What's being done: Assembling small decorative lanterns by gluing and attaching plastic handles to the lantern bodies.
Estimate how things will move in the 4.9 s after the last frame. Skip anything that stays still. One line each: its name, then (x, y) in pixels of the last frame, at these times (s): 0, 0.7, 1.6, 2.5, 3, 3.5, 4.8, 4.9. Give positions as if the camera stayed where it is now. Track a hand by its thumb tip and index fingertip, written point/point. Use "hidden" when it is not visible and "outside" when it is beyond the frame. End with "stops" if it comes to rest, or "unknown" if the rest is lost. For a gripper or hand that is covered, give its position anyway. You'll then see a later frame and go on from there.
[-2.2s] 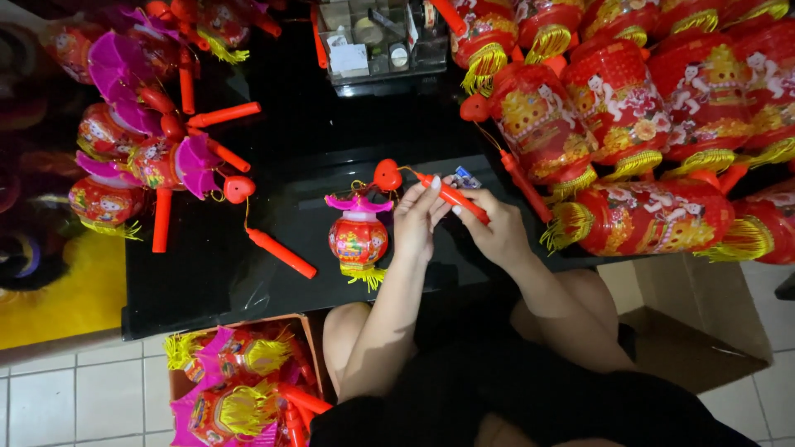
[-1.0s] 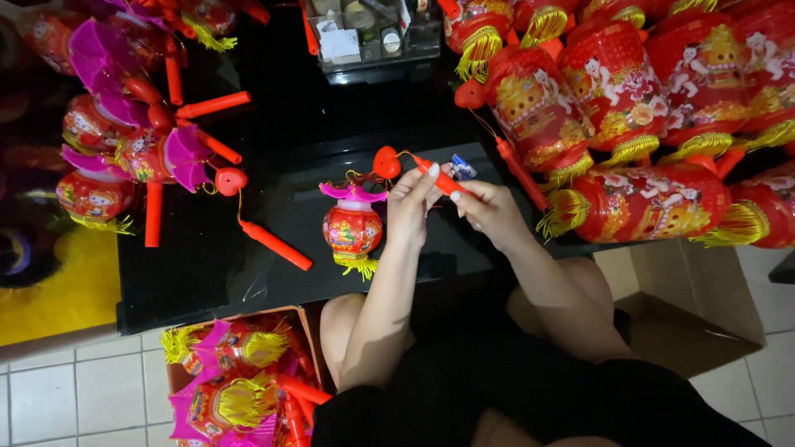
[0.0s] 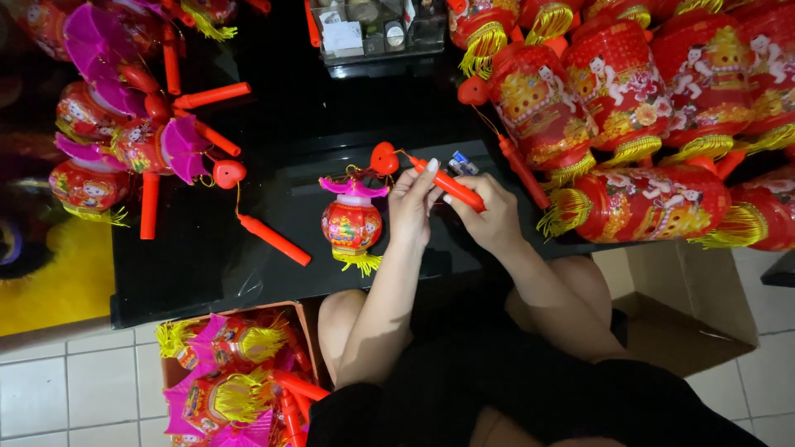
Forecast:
left hand: (434, 166)/(432, 168) (439, 167)/(441, 159) (436, 165)/(437, 160) (442, 168)/(435, 153) (432, 167)/(427, 162) (437, 166)/(433, 151) (444, 170)/(439, 153) (445, 171)/(440, 152)
right hand: (450, 194)/(455, 181) (460, 183)/(452, 197) (450, 191)/(461, 178) (458, 194)/(458, 183) (447, 195)/(456, 182) (459, 187)/(455, 185) stops

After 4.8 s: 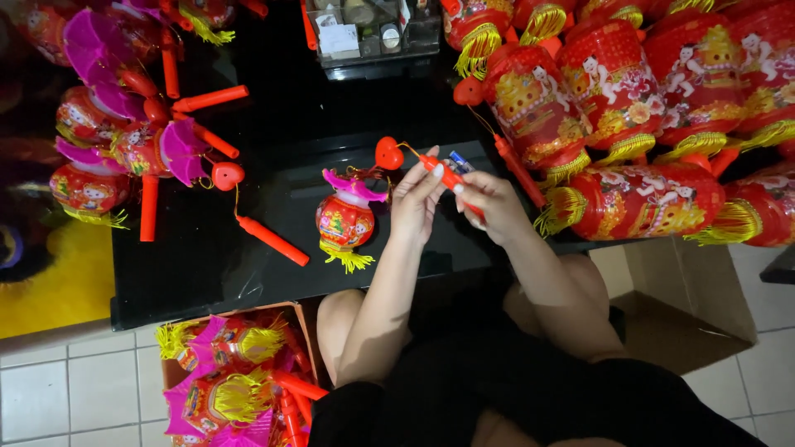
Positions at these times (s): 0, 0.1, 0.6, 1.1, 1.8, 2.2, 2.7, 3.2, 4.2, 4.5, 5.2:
small red lantern with pink top and red handle: (345, 219) (347, 217) (346, 212) (344, 211) (355, 224) (217, 412) outside outside stops
small red lantern with pink top and red handle: (144, 148) (144, 148) (144, 148) (144, 148) (144, 148) (144, 148) (144, 148) (144, 148) (150, 154) (88, 135) (418, 125)
left hand: (440, 169)/(435, 152) (441, 169)/(436, 151) (443, 170)/(438, 156) (459, 189)/(448, 165) (360, 211)/(315, 188) (214, 407)/(131, 427) (202, 442)/outside (195, 370)/outside (188, 151)/(130, 156) (133, 126)/(44, 162) (377, 156)/(379, 146)
right hand: (457, 188)/(454, 183) (460, 187)/(451, 187) (440, 194)/(452, 174) (454, 193)/(452, 178) (396, 188)/(386, 178) (237, 360)/(237, 356) (254, 401)/(214, 374) (251, 378)/(219, 320) (432, 175)/(425, 156) (427, 176)/(423, 157) (443, 210)/(471, 117)

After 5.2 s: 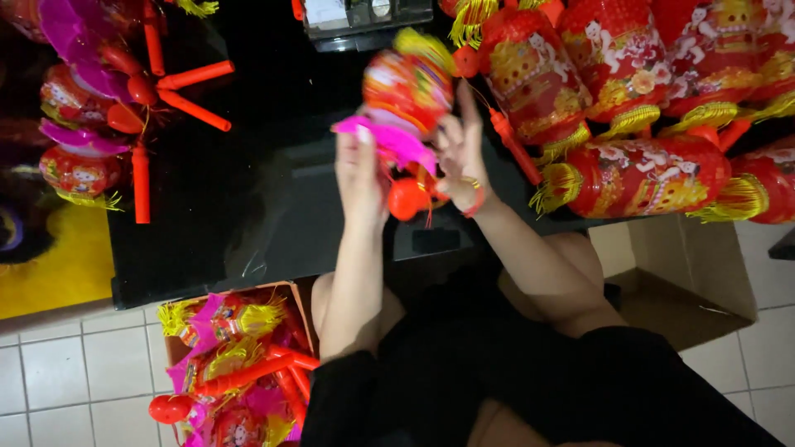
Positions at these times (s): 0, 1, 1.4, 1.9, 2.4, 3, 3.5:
small red lantern with pink top and red handle: (404, 94) (422, 157) (415, 152) (389, 129) (410, 136) (425, 164) (416, 169)
left hand: (363, 129)/(365, 118) (421, 201)/(401, 118) (422, 202)/(390, 117) (377, 151)/(361, 147) (396, 169)/(386, 166) (443, 218)/(410, 120) (424, 182)/(420, 163)
right hand: (432, 185)/(462, 85) (465, 139)/(443, 148) (457, 121)/(437, 149) (467, 138)/(449, 98) (467, 128)/(466, 114) (493, 121)/(462, 114) (462, 139)/(448, 146)

